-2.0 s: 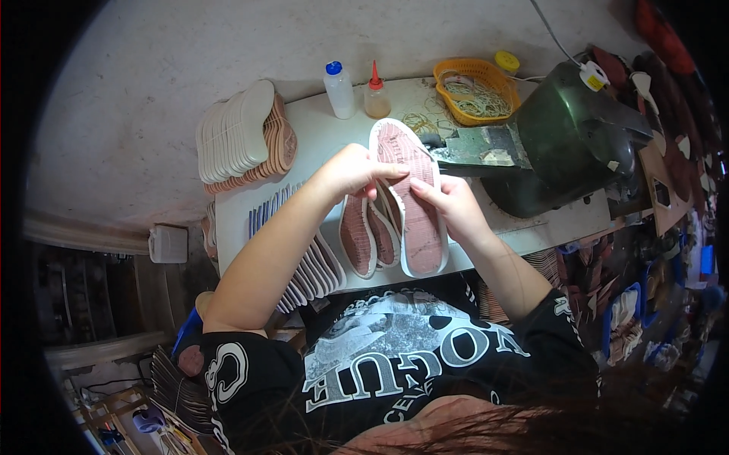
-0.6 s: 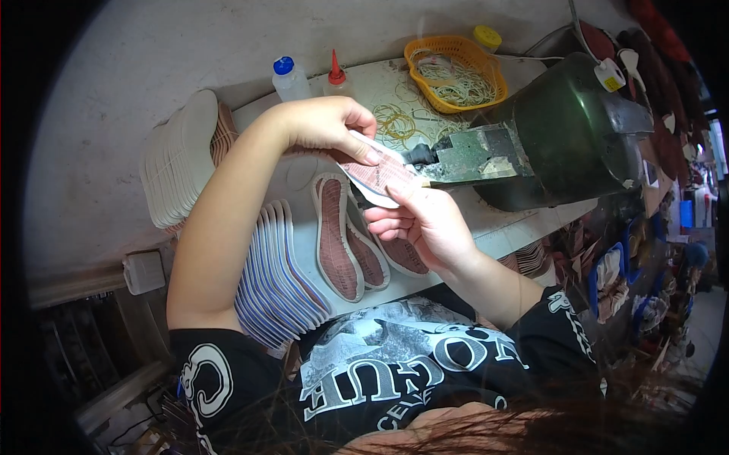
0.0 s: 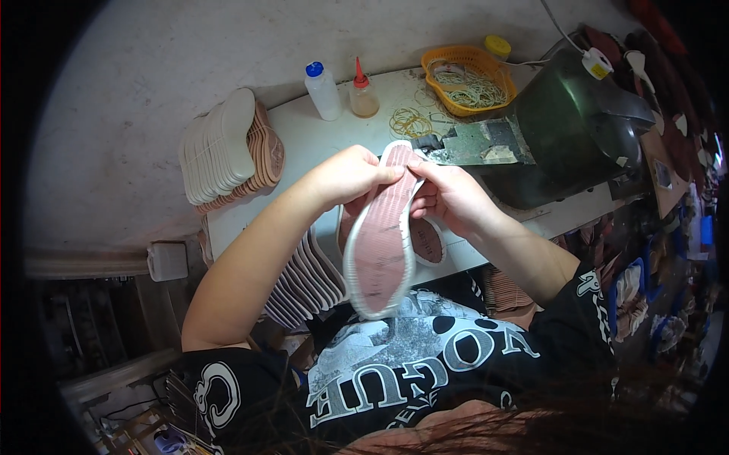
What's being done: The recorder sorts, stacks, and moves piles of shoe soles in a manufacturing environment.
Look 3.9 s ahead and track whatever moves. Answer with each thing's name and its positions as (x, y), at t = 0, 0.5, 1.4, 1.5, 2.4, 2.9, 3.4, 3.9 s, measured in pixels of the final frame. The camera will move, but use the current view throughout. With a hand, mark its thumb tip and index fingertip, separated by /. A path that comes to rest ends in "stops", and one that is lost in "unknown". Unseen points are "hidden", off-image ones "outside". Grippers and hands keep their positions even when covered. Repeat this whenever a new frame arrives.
pink insole with white edging: (384, 227) (425, 200) (367, 238) stops
pink insole with white edging: hidden hidden (321, 243) (321, 243) (387, 249) (359, 189) (401, 171) (388, 165)
left hand: (402, 173)/(386, 193) (411, 148)/(389, 177) (312, 255)/(298, 234) (310, 257)/(301, 237) (400, 256)/(407, 233) (368, 160)/(359, 146) (394, 129)/(384, 134) (391, 105)/(368, 86)
right hand: (418, 162)/(404, 181) (457, 212)/(443, 215) (333, 283)/(332, 275) (327, 277)/(330, 282) (394, 288)/(391, 283) (394, 240)/(385, 224) (434, 208)/(421, 202) (408, 197)/(392, 206)

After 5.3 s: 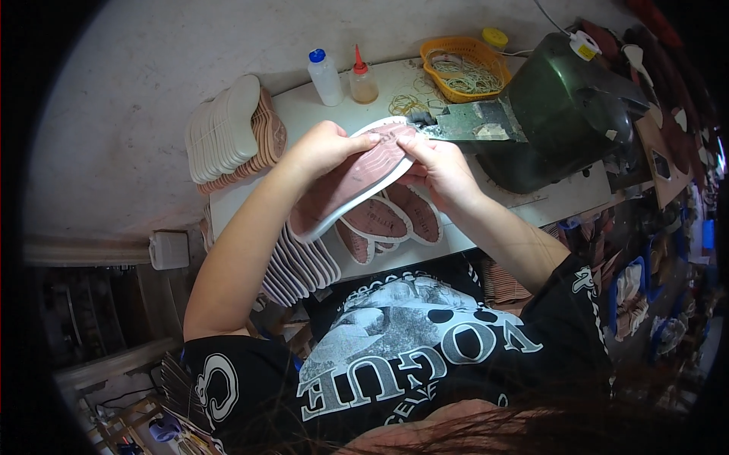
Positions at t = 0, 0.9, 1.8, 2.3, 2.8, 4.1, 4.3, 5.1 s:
pink insole with white edging: (355, 179) (402, 170) (385, 136) (348, 167) (410, 195) (364, 193) (371, 191) (383, 184)
left hand: (377, 142)/(350, 158) (391, 145)/(380, 164) (396, 135)/(388, 127) (389, 144)/(363, 147) (399, 141)/(388, 167) (368, 188)/(365, 178) (383, 194)/(373, 178) (392, 186)/(381, 185)
right hand: (405, 138)/(397, 150) (415, 220)/(407, 228) (402, 146)/(385, 160) (405, 140)/(385, 155) (416, 181)/(402, 184) (394, 205)/(399, 199) (404, 208)/(415, 204) (407, 198)/(418, 198)

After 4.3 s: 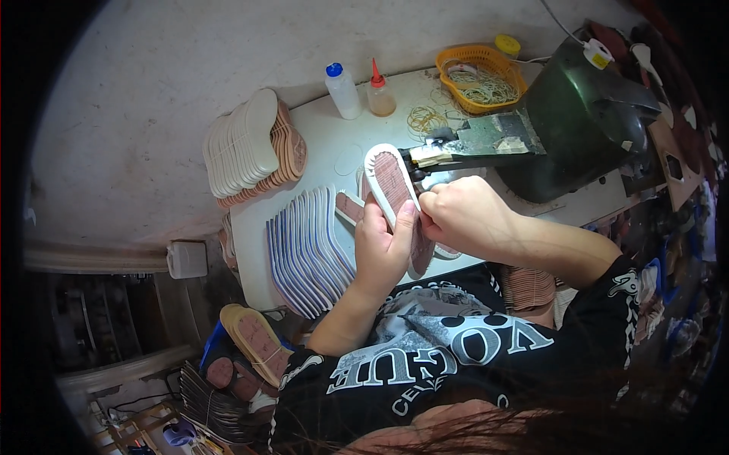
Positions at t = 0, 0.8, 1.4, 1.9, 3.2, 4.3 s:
pink insole with white edging: (398, 205) (412, 196) (432, 186) (424, 152) hidden (373, 220)
pink insole with white edging: hidden hidden hidden hidden (389, 227) (421, 172)
left hand: (409, 208)/(399, 192) (418, 200)/(407, 199) (411, 148)/(398, 153) (389, 109)/(377, 128) (347, 211)/(364, 200) (414, 127)/(396, 128)
right hand: (430, 221)/(440, 217) (432, 211)/(443, 211) (460, 223)/(444, 223) (447, 174)/(430, 181) (435, 249)/(426, 241) (440, 191)/(427, 187)

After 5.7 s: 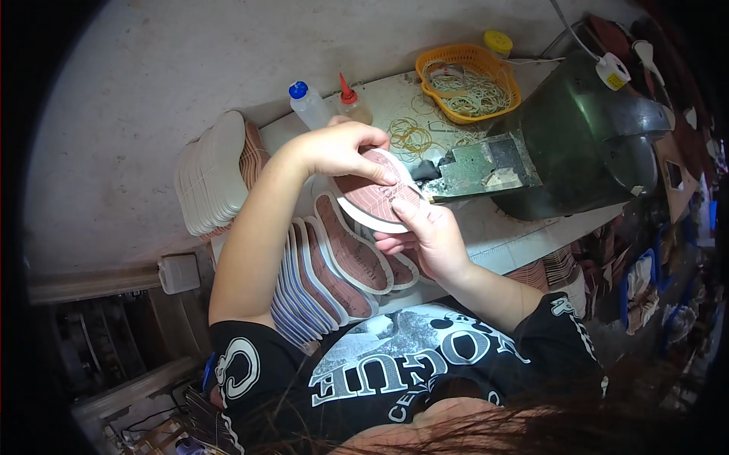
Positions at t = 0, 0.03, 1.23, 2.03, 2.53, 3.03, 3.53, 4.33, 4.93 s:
pink insole with white edging: (374, 193) (373, 193) (403, 233) (398, 202) (387, 174) (376, 191) (353, 239) (414, 217) (344, 246)
left hand: (391, 183)/(375, 163) (390, 180)/(372, 161) (396, 212)/(381, 224) (376, 161)/(365, 183) (369, 133)/(350, 102) (385, 185)/(370, 171) (389, 195)/(368, 207) (387, 164)/(362, 203) (320, 247)/(332, 237)
right hand: (400, 204)/(382, 216) (401, 202)/(383, 214) (408, 216)/(396, 224) (422, 260)/(401, 258) (403, 206)/(381, 203) (404, 195)/(381, 199) (411, 189)/(388, 199) (451, 233)/(436, 230) (379, 275)/(368, 262)

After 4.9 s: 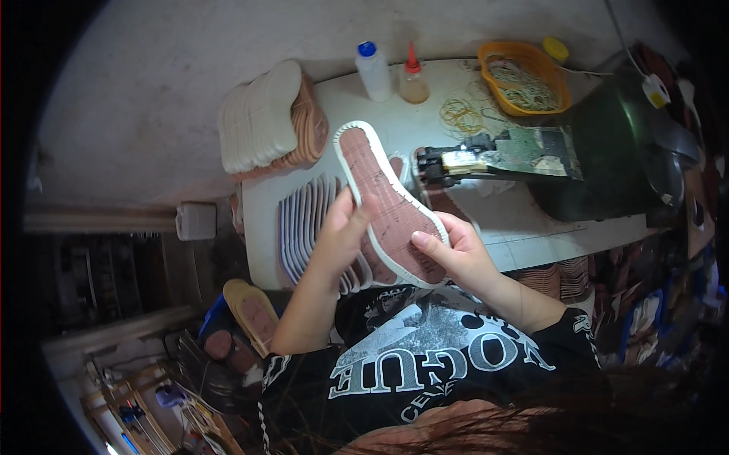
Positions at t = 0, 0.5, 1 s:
pink insole with white edging: (387, 205) (365, 218) (379, 208)
left hand: (369, 193)/(380, 190) (370, 244)/(363, 210) (350, 254)/(337, 242)
right hand: (422, 232)/(411, 221) (387, 249)/(398, 237) (362, 255)/(366, 241)

